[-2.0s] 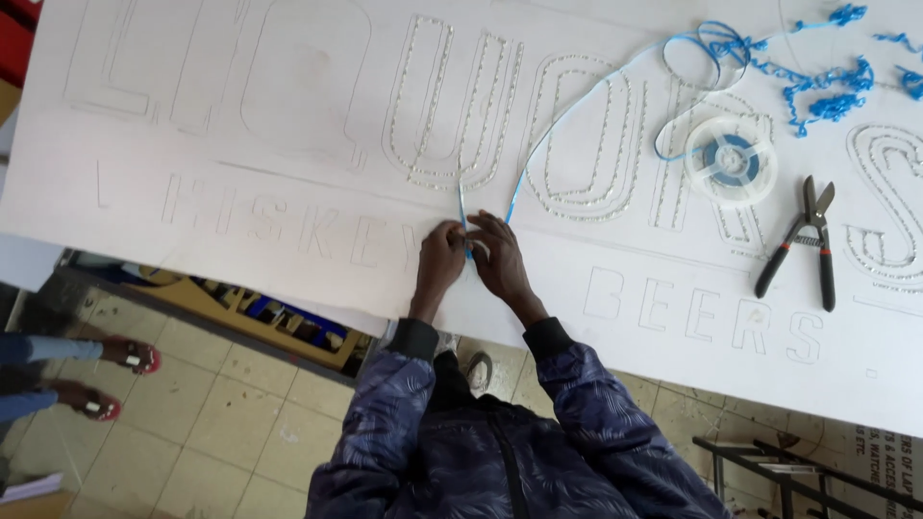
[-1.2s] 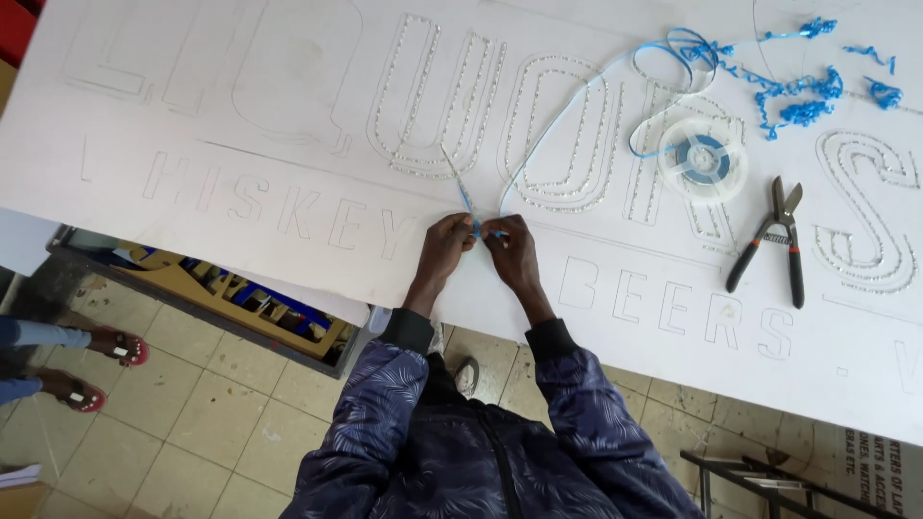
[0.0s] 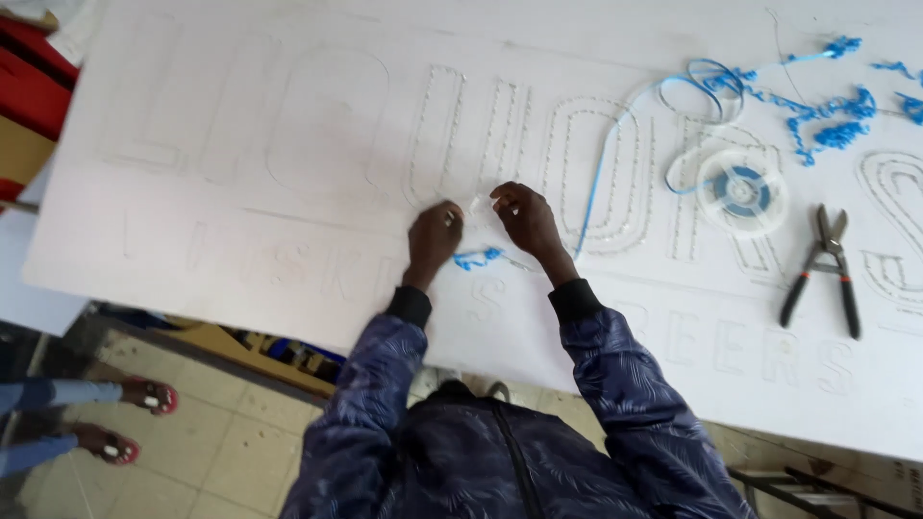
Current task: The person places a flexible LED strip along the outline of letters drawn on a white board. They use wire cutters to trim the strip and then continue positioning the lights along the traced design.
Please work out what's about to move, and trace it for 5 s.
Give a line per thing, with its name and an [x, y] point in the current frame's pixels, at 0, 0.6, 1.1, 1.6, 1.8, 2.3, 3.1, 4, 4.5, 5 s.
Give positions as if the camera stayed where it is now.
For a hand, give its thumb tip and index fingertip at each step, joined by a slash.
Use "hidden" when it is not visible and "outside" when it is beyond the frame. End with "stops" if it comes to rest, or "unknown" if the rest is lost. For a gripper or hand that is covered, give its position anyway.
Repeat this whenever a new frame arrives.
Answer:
LED strip with blue backing: [584, 231] [576, 233] [576, 222] [568, 217] [568, 216] [556, 215] stops
left hand: [456, 218]/[463, 217] [449, 210]/[454, 211] [444, 200]/[434, 195] [424, 197]/[421, 195] [421, 193]/[417, 186] [419, 188]/[413, 171] [418, 192]/[415, 180] [422, 194]/[418, 184] [419, 185]/[414, 170] [419, 188]/[414, 170]
right hand: [499, 206]/[492, 196] [472, 203]/[470, 198] [480, 208]/[469, 207] [477, 225]/[458, 203] [477, 228]/[458, 206] [473, 231]/[447, 202] [469, 232]/[445, 200] stops

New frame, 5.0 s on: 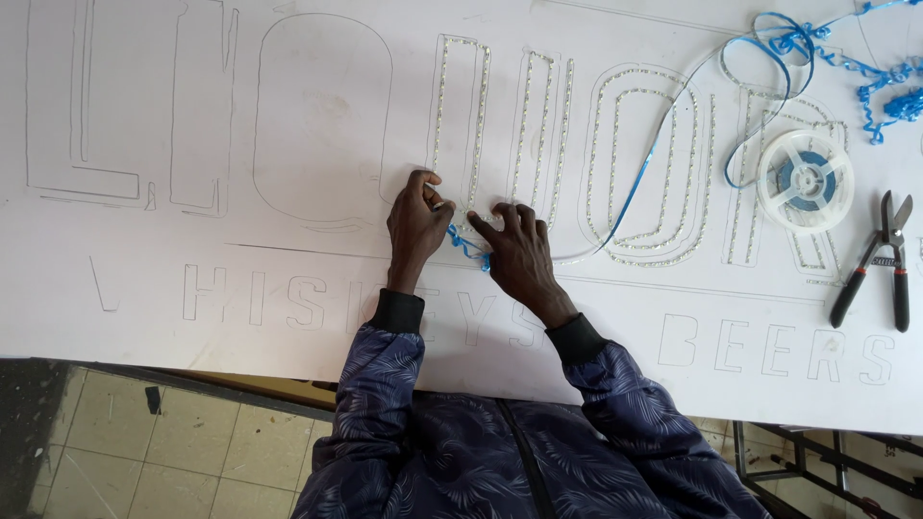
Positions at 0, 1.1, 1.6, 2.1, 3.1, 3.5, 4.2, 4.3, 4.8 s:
LED strip with blue backing: [611, 231] [616, 220] [567, 185] [589, 249] [595, 225] [589, 224] [579, 214] [575, 200] [568, 200]
left hand: [448, 206]/[440, 185] [448, 182]/[441, 181] [442, 215]/[455, 198] [453, 205]/[456, 201] [443, 202]/[443, 192] [424, 204]/[431, 195] [435, 199]/[437, 196] [436, 198]/[437, 199] [440, 190]/[442, 185]
right hand: [501, 252]/[472, 218] [444, 238]/[447, 232] [472, 289]/[480, 290] [620, 274]/[621, 281] [479, 237]/[456, 213] [478, 239]/[457, 216] [463, 208]/[453, 193] [446, 209]/[440, 194] [443, 208]/[441, 202]

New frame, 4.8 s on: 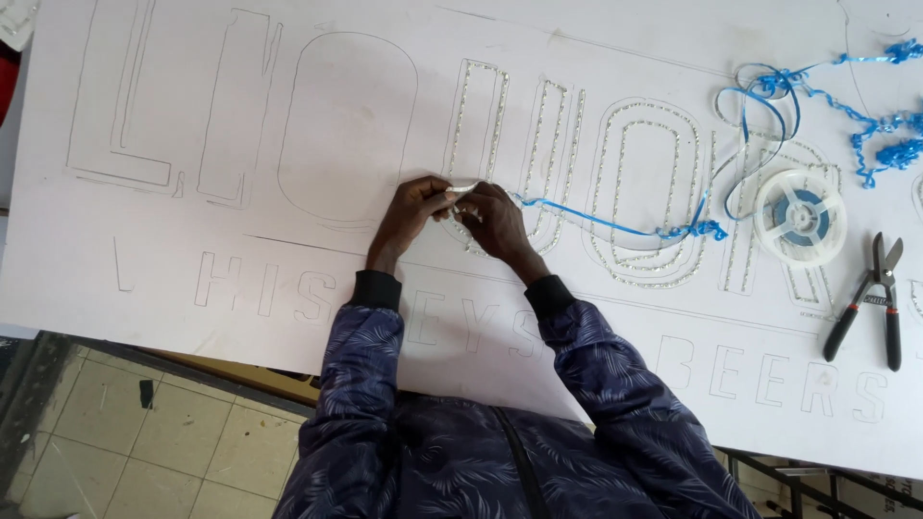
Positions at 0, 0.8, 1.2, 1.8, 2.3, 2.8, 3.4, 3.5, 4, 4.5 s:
LED strip with blue backing: [577, 215] [585, 219] [585, 219] [584, 217] [576, 218] [578, 219] [578, 215] [585, 214] [578, 216] [562, 177]
left hand: [456, 196]/[459, 192] [465, 221]/[448, 180] [457, 221]/[451, 187] [466, 214]/[450, 190] [464, 222]/[456, 203] [460, 239]/[467, 220] [453, 222]/[447, 194] [456, 207]/[452, 185] [457, 207]/[447, 166] [464, 206]/[468, 198]
right hand: [457, 214]/[456, 209] [463, 208]/[460, 198] [464, 207]/[463, 201] [460, 202]/[465, 199] [458, 200]/[465, 198] [458, 200]/[463, 195] [484, 194]/[471, 182] [486, 188]/[473, 176] [490, 171]/[525, 126] [577, 194]/[592, 158]

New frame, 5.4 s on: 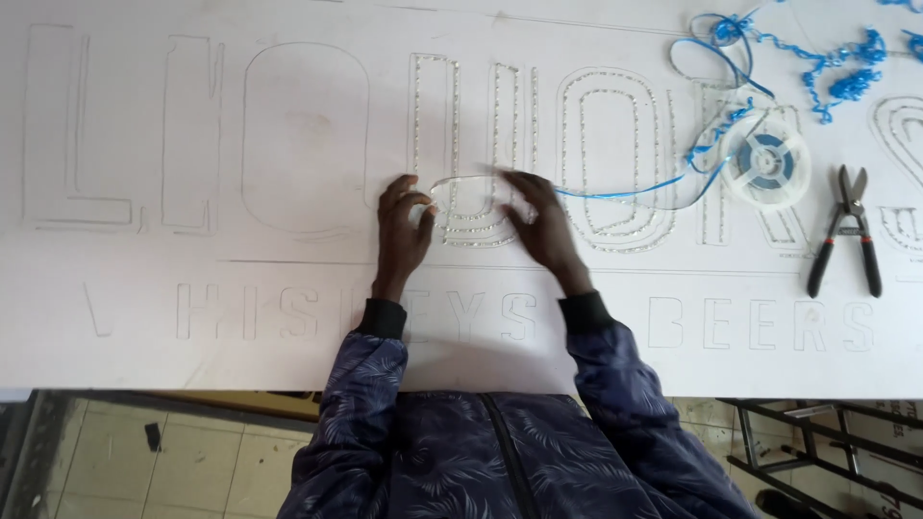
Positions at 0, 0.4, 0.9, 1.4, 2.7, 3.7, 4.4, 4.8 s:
LED strip with blue backing: [591, 196] [572, 176] [579, 181] [579, 183] [585, 187] [582, 182] stops
left hand: [433, 208]/[429, 201] [440, 206]/[434, 205] [439, 212]/[434, 202] [435, 211]/[432, 202] [433, 196]/[429, 193] [434, 203]/[435, 193] [429, 211]/[437, 200] [439, 183]/[424, 158]
right hand: [503, 207]/[504, 173] [445, 194]/[444, 192] [425, 191]/[439, 184] [434, 193]/[434, 189] [438, 166]/[437, 170] [443, 167]/[451, 170] [443, 164]/[446, 162] [442, 158]/[440, 152]

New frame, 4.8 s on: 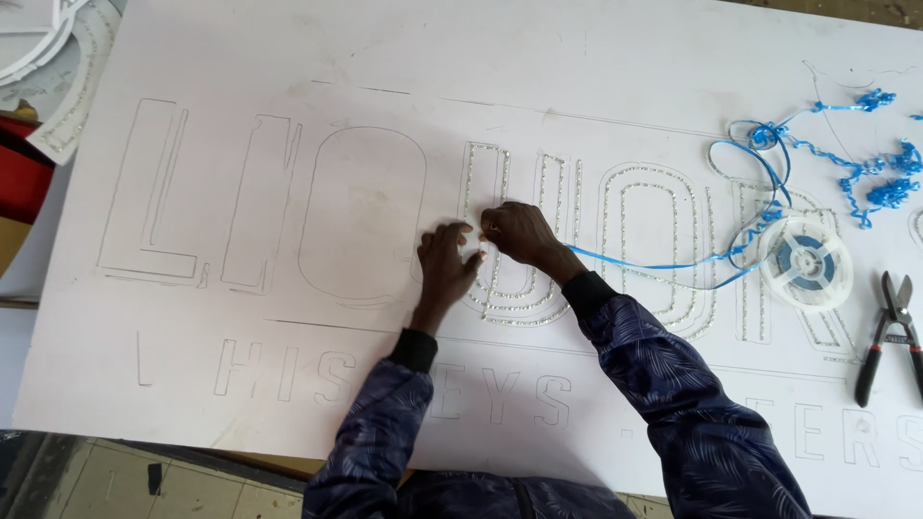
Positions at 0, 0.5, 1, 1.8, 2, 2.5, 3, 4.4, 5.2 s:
LED strip with blue backing: [620, 264] [624, 236] [621, 225] [614, 223] [623, 224] [606, 91] [590, 178] stops
left hand: [482, 255]/[470, 232] [482, 256]/[474, 240] [483, 257]/[483, 238] [482, 253]/[484, 241] [489, 214]/[490, 177] [504, 173]/[481, 172] [511, 155]/[498, 155] [507, 142]/[496, 140] [495, 161]/[493, 145]
right hand: [487, 234]/[486, 228] [499, 205]/[499, 207] [493, 194]/[494, 193] [489, 197]/[490, 155] [490, 195]/[490, 155] [666, 77]/[674, 68] [495, 221]/[491, 202] [481, 196]/[491, 172] [477, 192]/[488, 168]

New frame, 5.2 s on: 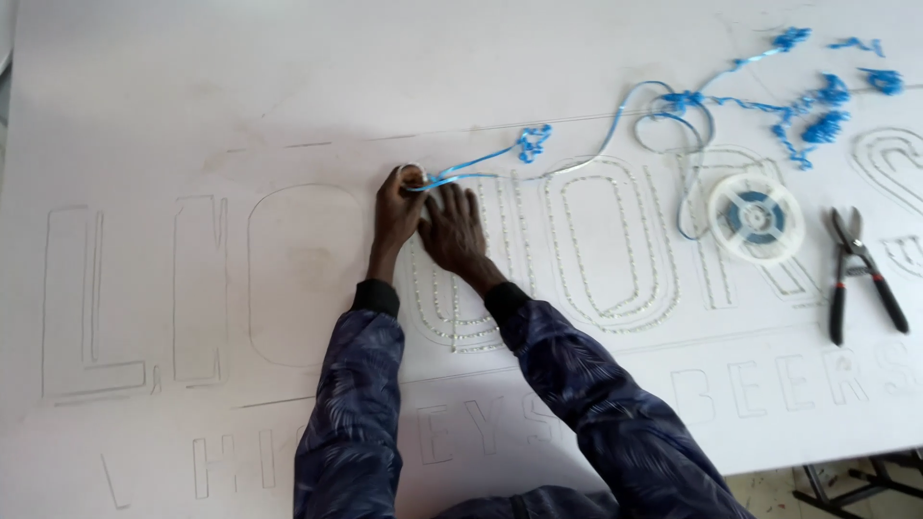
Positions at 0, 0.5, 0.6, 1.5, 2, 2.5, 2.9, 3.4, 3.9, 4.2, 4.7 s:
LED strip with blue backing: [534, 177] [544, 153] [544, 153] [544, 153] [544, 153] [544, 153] [544, 153] [491, 80] [498, 62] [510, 59] [505, 57]
metal snips with black and orange handles: [854, 264] [854, 264] [854, 264] [919, 264] [839, 294] [601, 343] [528, 272] [500, 306] [485, 303] [480, 251] [480, 177]
left hand: [428, 186]/[422, 172] [425, 244]/[421, 227] [432, 261]/[430, 247] [730, 338]/[723, 323] [790, 361]/[718, 314] [597, 328]/[596, 307] [432, 224]/[439, 195] [366, 93]/[338, 86] [436, 174]/[432, 168] [431, 161]/[424, 157] [435, 172]/[435, 162]
right hand: [419, 221]/[424, 195] [442, 282]/[447, 243] [472, 313]/[476, 275] [840, 290]/[920, 254] [807, 340]/[812, 284] [612, 370]/[613, 319] [532, 307]/[537, 273] [515, 326]/[528, 290] [494, 322]/[515, 287] [510, 282]/[511, 243] [513, 207]/[506, 167]

